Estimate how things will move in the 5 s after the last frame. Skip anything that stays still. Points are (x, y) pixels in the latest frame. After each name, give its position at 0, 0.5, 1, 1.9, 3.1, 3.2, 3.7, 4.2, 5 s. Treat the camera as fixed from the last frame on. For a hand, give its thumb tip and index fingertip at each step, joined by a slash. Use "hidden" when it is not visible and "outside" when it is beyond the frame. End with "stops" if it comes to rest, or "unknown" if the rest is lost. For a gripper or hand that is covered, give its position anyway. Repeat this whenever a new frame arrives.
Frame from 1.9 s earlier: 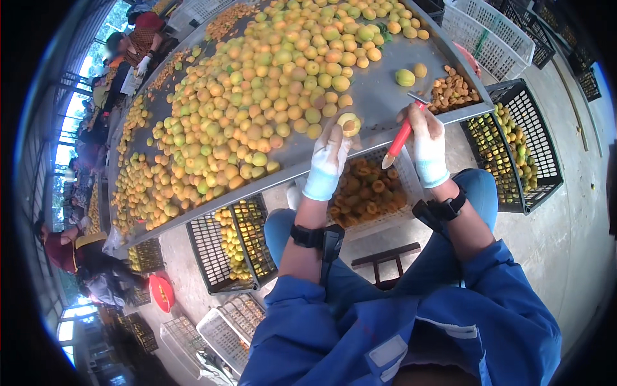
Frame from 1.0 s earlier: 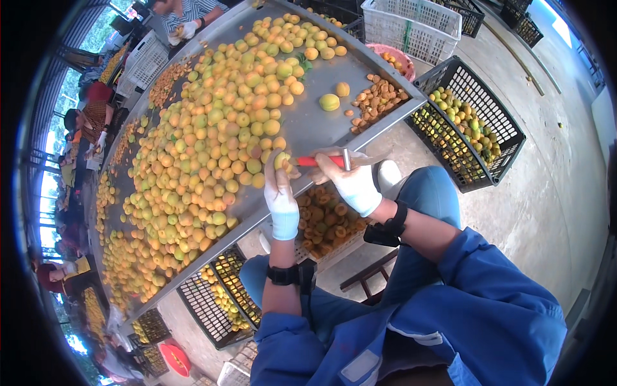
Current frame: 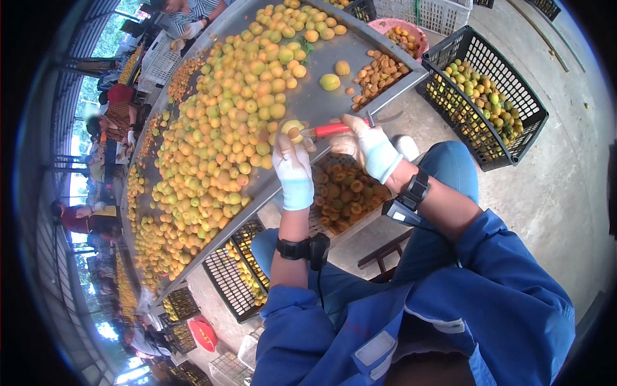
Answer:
red-handled curved knife: (351, 125) (360, 117) (354, 112) (364, 129) (359, 114) (362, 110) (351, 112) (379, 93) (394, 94)
yellow apricot half: (293, 131) (299, 124) (295, 120) (297, 119) (299, 122) (298, 120) (295, 125) (298, 119) (322, 109)
left hand: (281, 136)/(292, 121) (289, 125)/(300, 117) (278, 120)/(291, 107) (287, 121)/(283, 103) (287, 122)/(286, 112) (285, 120)/(288, 111) (285, 123)/(292, 117) (301, 115)/(295, 105) (323, 100)/(327, 100)
right hand: (346, 116)/(333, 121) (348, 112)/(338, 116) (351, 102)/(340, 108) (346, 128)/(343, 119) (349, 108)/(338, 110) (349, 103)/(338, 107) (345, 106)/(333, 109) (368, 82)/(365, 88) (384, 79)/(382, 94)

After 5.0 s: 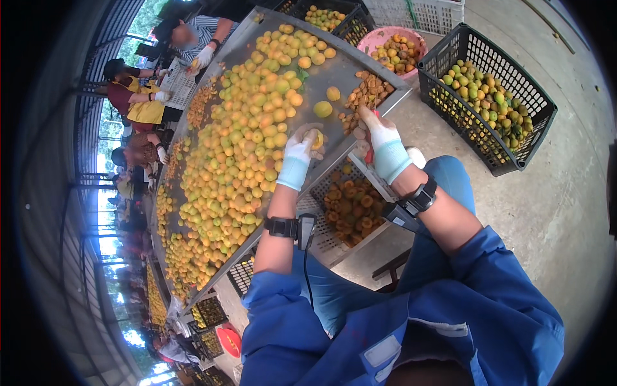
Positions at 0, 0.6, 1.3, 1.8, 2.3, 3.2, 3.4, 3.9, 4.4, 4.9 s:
red-handled curved knife: (373, 121) (373, 116) (370, 112) (373, 111) (376, 108) (349, 118) (331, 131) (293, 163) (284, 170) (289, 169)
yellow apricot half: (314, 139) (299, 175) hidden hidden hidden hidden hidden hidden hidden hidden
large green-yellow apricot: (323, 109) (323, 109) (315, 108) (292, 93) (309, 103) (222, 158) (252, 159) (259, 182) (250, 186) (259, 189)
small orange apricot: (334, 94) (334, 94) (334, 94) (334, 94) (334, 94) (200, 149) hidden hidden hidden hidden
left hand: (313, 131)/(319, 129) (288, 161)/(306, 162) (323, 113)/(312, 102) (274, 95)/(303, 90) (307, 92)/(307, 90) (209, 139)/(220, 140) (239, 156)/(255, 146) (248, 186)/(262, 167) (262, 190)/(243, 179) (257, 192)/(257, 176)
right hand: (361, 108)/(362, 121) (359, 106)/(358, 120) (358, 106)/(356, 117) (358, 106)/(356, 117) (359, 104)/(359, 116) (341, 119)/(344, 128) (325, 134)/(328, 140) (292, 172)/(299, 165) (282, 176)/(288, 178) (287, 175)/(297, 178)

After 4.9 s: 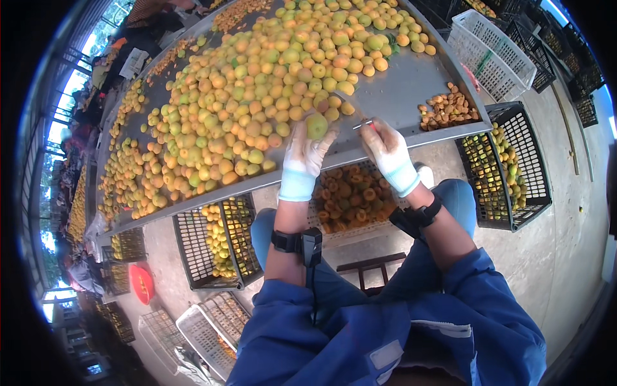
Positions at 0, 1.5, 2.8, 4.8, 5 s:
red-handled curved knife: (369, 125) (382, 123) (362, 135) (372, 131) (365, 140)
large green-yellow apricot: (316, 126) (333, 126) (342, 136) (323, 123) (311, 120)
left hand: (312, 128)/(313, 111) (321, 129)/(331, 117) (343, 143)/(336, 124) (320, 130)/(319, 109) (308, 128)/(306, 108)
right hand: (366, 130)/(368, 139) (372, 126)/(372, 133) (365, 134)/(360, 154) (366, 135)/(370, 142) (358, 146)/(367, 149)

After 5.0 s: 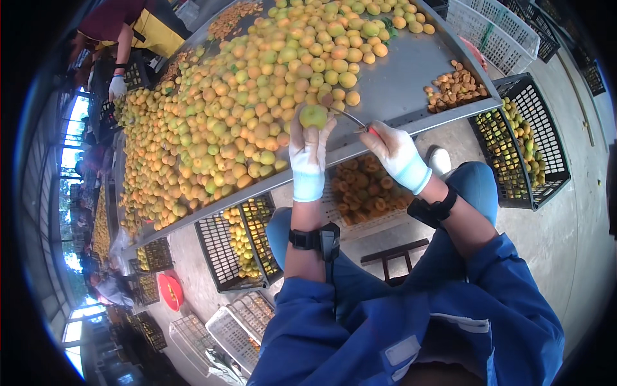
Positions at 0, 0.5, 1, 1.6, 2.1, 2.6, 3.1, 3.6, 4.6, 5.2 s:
red-handled curved knife: (369, 130) (366, 135) (365, 141) (359, 144) (358, 145) (358, 144) (359, 141) (370, 142) (365, 145) (359, 148)
large green-yellow apricot: (313, 117) (314, 118) (319, 120) (331, 123) (335, 126) (336, 128) (337, 125) (347, 127) (330, 125) (344, 131)
left hand: (310, 126)/(307, 105) (313, 127)/(307, 107) (316, 129)/(312, 109) (321, 130)/(331, 115) (322, 128)/(333, 119) (324, 127)/(339, 124) (324, 127)/(341, 123) (332, 128)/(348, 124) (336, 122)/(333, 122) (338, 127)/(346, 131)
right hand: (363, 137)/(374, 139) (360, 142)/(371, 141) (355, 147)/(368, 145) (350, 149)/(364, 147) (349, 149)/(360, 150) (348, 149)/(353, 148) (352, 147)/(362, 147) (358, 147)/(364, 137) (358, 149)/(368, 146) (356, 150)/(362, 166)

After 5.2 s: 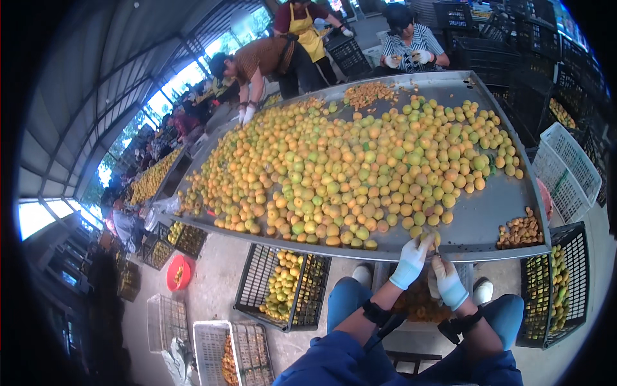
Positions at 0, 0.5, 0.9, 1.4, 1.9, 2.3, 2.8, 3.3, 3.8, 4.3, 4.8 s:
red-handled curved knife: (438, 257) (454, 255) (450, 254) (448, 260) (473, 240) (469, 245) (453, 253) (463, 248) (481, 246) (473, 251) (474, 247)
large green-yellow apricot: (431, 239) (417, 231) (439, 255) (439, 258) (436, 250) (423, 238) (410, 232) (408, 230) (413, 234) (421, 239) (421, 238)
hollow yellow-green apricot half: hidden hidden hidden hidden (456, 244) (453, 249) (439, 264) (448, 259) hidden hidden hidden
left hand: (429, 235)/(432, 240) (414, 228)/(416, 228) (437, 251)/(436, 250) (435, 250)/(437, 254) (429, 239)/(445, 245) (413, 229)/(430, 227) (396, 219)/(416, 221) (395, 219)/(415, 220) (401, 221)/(419, 222) (410, 230)/(425, 233) (406, 226)/(424, 232)
right hand: (436, 257)/(433, 271) (440, 259)/(448, 258) (429, 265)/(445, 243) (436, 262)/(445, 248) (470, 238)/(458, 251) (459, 244)/(451, 254) (443, 256)/(442, 263) (455, 250)/(447, 257) (477, 240)/(463, 244) (482, 236)/(465, 252) (467, 244)/(464, 241)

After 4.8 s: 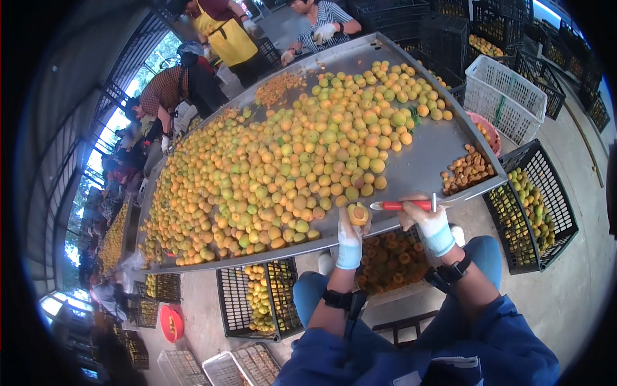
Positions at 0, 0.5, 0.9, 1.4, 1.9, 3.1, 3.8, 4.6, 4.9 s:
red-handled curved knife: (415, 206) (410, 215) (408, 216) (405, 220) (411, 209) (414, 212) (414, 207) (384, 229) (406, 209)
large green-yellow apricot: (358, 214) (355, 215) (358, 218) (367, 220) (362, 217) (366, 223) (361, 217) (372, 231) (381, 228)
left hand: (338, 208)/(359, 207) (337, 205)/(355, 202) (349, 209)/(359, 203) (355, 209)/(368, 211) (348, 208)/(365, 209) (352, 207)/(365, 211) (348, 203)/(365, 213) (363, 217)/(377, 226) (370, 213)/(383, 229)
right hand: (405, 205)/(402, 203) (396, 217)/(391, 209) (394, 217)/(388, 211) (398, 219)/(393, 216) (405, 205)/(396, 205) (400, 210)/(392, 211) (406, 203)/(400, 208) (381, 236)/(389, 225) (397, 214)/(401, 215)

